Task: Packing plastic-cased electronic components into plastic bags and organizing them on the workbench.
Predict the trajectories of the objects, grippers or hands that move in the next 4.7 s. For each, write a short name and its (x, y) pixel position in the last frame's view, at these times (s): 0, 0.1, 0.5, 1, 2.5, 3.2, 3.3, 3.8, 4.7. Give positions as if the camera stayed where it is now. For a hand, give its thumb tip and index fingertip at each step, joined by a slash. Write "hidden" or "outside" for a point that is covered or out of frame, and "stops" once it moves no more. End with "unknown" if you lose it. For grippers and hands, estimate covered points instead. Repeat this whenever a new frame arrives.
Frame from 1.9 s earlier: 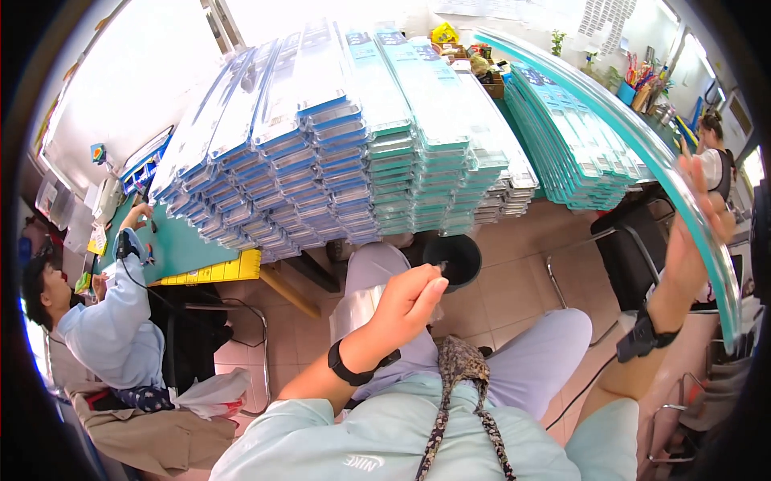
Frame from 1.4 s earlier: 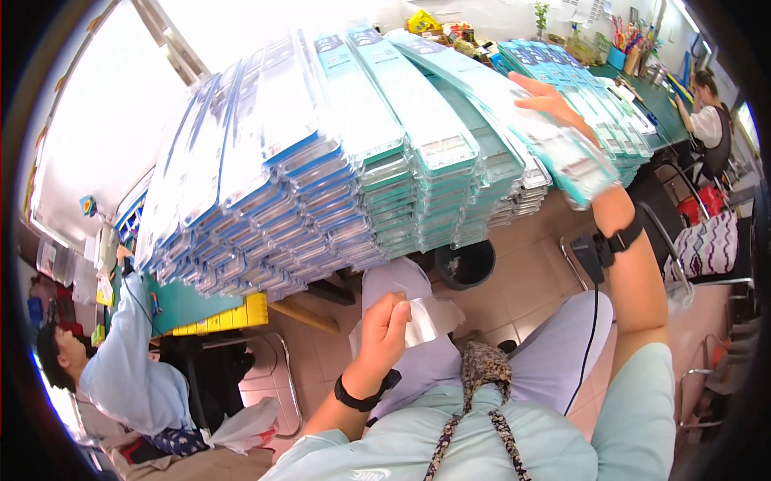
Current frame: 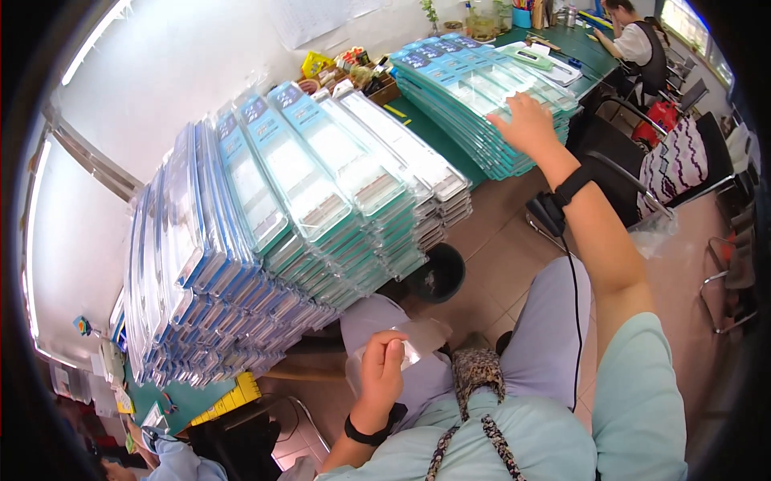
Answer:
long teal plastic case: (452, 96) (452, 96) (452, 96) (449, 76) (481, 385) (473, 382) stops
clear plastic bag: hidden hidden hidden hidden hidden (414, 344) (418, 343) (439, 341) (552, 257)
left hand: (394, 341)/(402, 339) (403, 344)/(411, 341) (429, 345)/(434, 344) (434, 347)/(418, 364) (386, 349)/(379, 351) (414, 366)/(390, 337) (415, 365)/(392, 337) (417, 365)/(394, 342) (407, 378)/(382, 348)
right hand: (492, 117)/(510, 99) (488, 123)/(506, 100) (487, 133)/(493, 106) (493, 133)/(494, 111) (557, 356)/(546, 326) (426, 351)/(432, 340) (432, 342)/(437, 334) (469, 317)/(472, 317) (580, 307)/(577, 308)

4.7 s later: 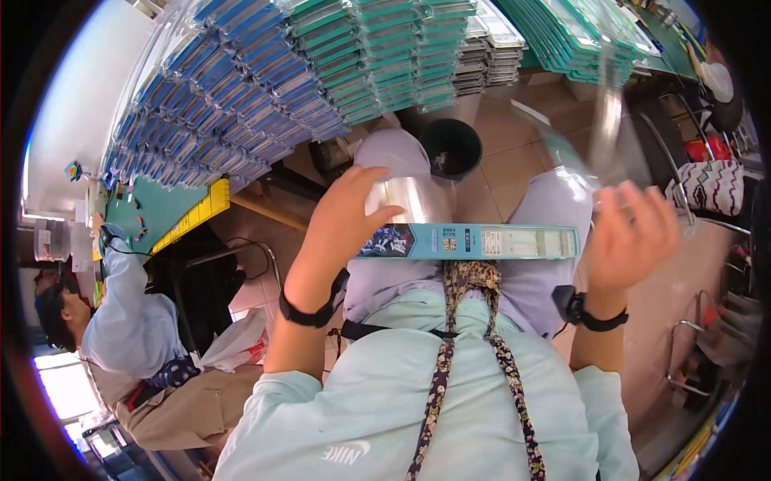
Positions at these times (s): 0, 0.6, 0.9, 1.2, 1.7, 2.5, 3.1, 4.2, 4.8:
long teal plastic case: (464, 242) (464, 242) (464, 242) (464, 242) (464, 242) (538, 254) (639, 296) (676, 236) (675, 234)
clear plastic bag: (605, 120) (448, 124) (538, 157) (534, 147) (445, 150) (463, 227) (526, 290) (646, 223) (658, 223)
left hand: (396, 214)/(380, 170) (479, 224)/(476, 222) (496, 227)/(491, 205) (511, 244)/(514, 192) (421, 162)/(439, 171) (445, 216)/(432, 225) (519, 257)/(497, 268) (523, 259)/(518, 226) (514, 242)/(506, 203)
right hand: (617, 194)/(618, 187) (496, 240)/(513, 170) (544, 197)/(539, 187) (522, 189)/(550, 193) (495, 301)/(498, 205) (591, 278)/(603, 226) (626, 364)/(656, 244) unknown

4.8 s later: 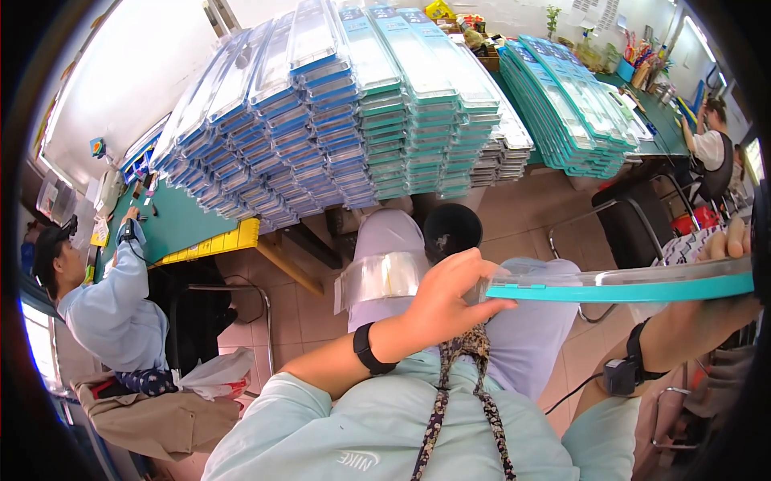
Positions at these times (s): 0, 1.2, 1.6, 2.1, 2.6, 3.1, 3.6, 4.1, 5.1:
long teal plastic case: (626, 287) (663, 228) (660, 293) (661, 325) (712, 245) (735, 253) (723, 252) (643, 312) (630, 331)
clear plastic bag: (614, 283) (661, 225) (662, 290) (664, 324) (715, 247) (719, 237) (710, 232) (651, 298) (640, 324)
thin adhesive backing strip: hidden hidden hidden hidden hidden hidden hidden (694, 113) (690, 141)
left hand: (507, 308)/(503, 277) (521, 326)/(529, 302) (522, 325)/(514, 288) (519, 348)/(491, 306) (599, 267)/(564, 266) (715, 109)/(654, 146) (713, 141)/(680, 172) (618, 309)/(619, 284) (620, 268)/(649, 213)

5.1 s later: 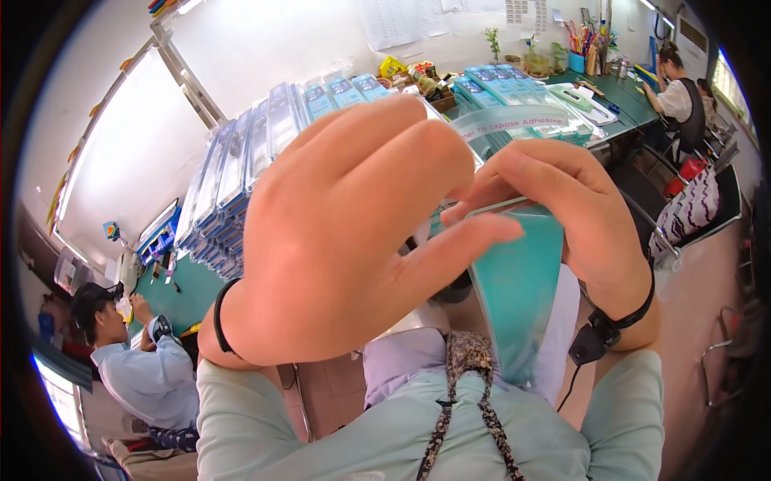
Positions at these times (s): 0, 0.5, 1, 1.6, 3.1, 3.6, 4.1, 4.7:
long teal plastic case: (516, 289) (512, 282) (501, 292) (526, 283) (498, 289) (486, 279) stops
clear plastic bag: (516, 279) (511, 270) (501, 284) (525, 268) (497, 287) (486, 277) stops
thin adhesive backing strip: (506, 123) (521, 140) (484, 112) (403, 208) (399, 310) (386, 298) (381, 306) hidden
left hand: (480, 243)/(441, 199) (462, 171)/(486, 124) (410, 85)/(400, 59) (407, 200)/(400, 183) (453, 294)/(461, 285) (437, 292)/(438, 297) (440, 285)/(437, 303) (418, 263)/(426, 259)
right hand: (508, 165)/(473, 190) (564, 145)/(482, 147) (543, 161)/(505, 155) (507, 208)/(521, 176) (551, 272)/(554, 276) (536, 257)/(534, 255) (537, 252)/(526, 254) (534, 247)/(517, 249)

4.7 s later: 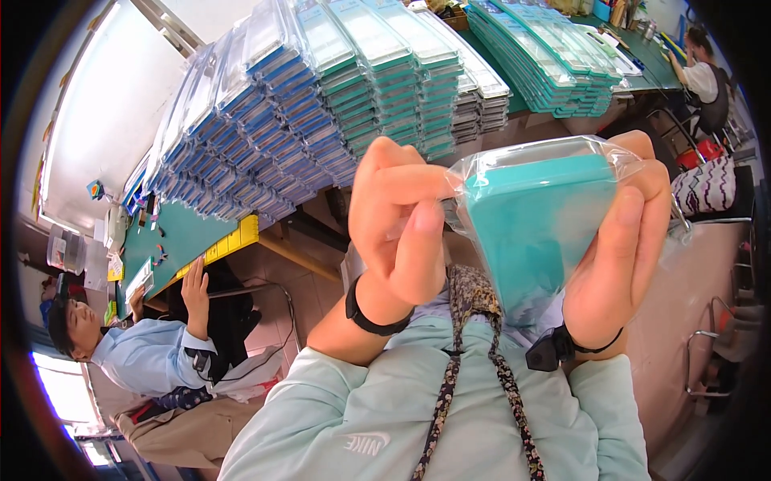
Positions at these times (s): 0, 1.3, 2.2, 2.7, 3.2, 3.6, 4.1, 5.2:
long teal plastic case: (534, 226) (609, 20) (423, 16) (418, 32) stops
clear plastic bag: (534, 224) (609, 20) (423, 16) (418, 32) stops
left hand: (455, 192)/(463, 187) (395, 151)/(413, 207) (330, 160)/(350, 188) (357, 158)/(366, 191) (379, 164)/(385, 199) (449, 185)/(447, 212) (449, 187)/(450, 194) (442, 170)/(450, 179)
right hand: (628, 199)/(597, 194) (643, 34)/(621, 6) (430, 24)/outside (443, 6)/outside (562, 101)/(546, 99) (601, 233)/(601, 235) (583, 223)/(594, 223) (574, 210)/(582, 210)

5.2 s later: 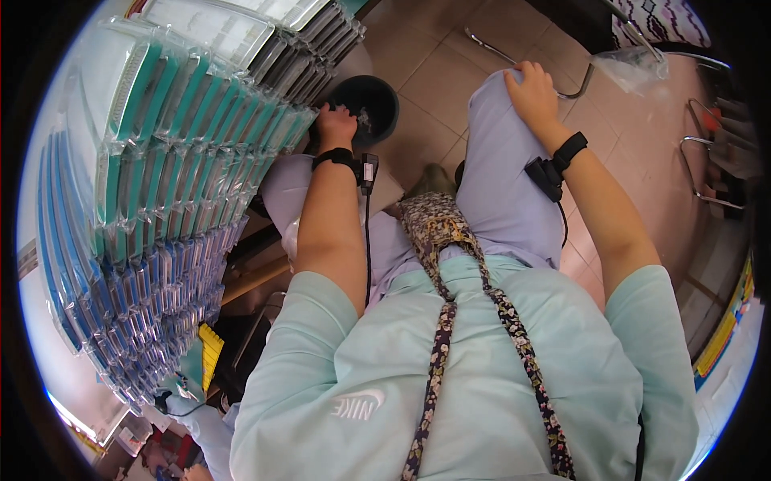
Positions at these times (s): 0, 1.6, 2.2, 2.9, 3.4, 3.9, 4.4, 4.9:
thin adhesive backing strip: hidden hidden (356, 106) (369, 119) (359, 114) (365, 117) (365, 117) hidden
left hand: (322, 105)/(339, 104) (351, 107)/(343, 96) (346, 105)/(339, 103) (354, 113)/(346, 110) (351, 122)/(346, 116) (337, 109)/(342, 105) (333, 89)/(335, 100) (375, 67)/(389, 70)

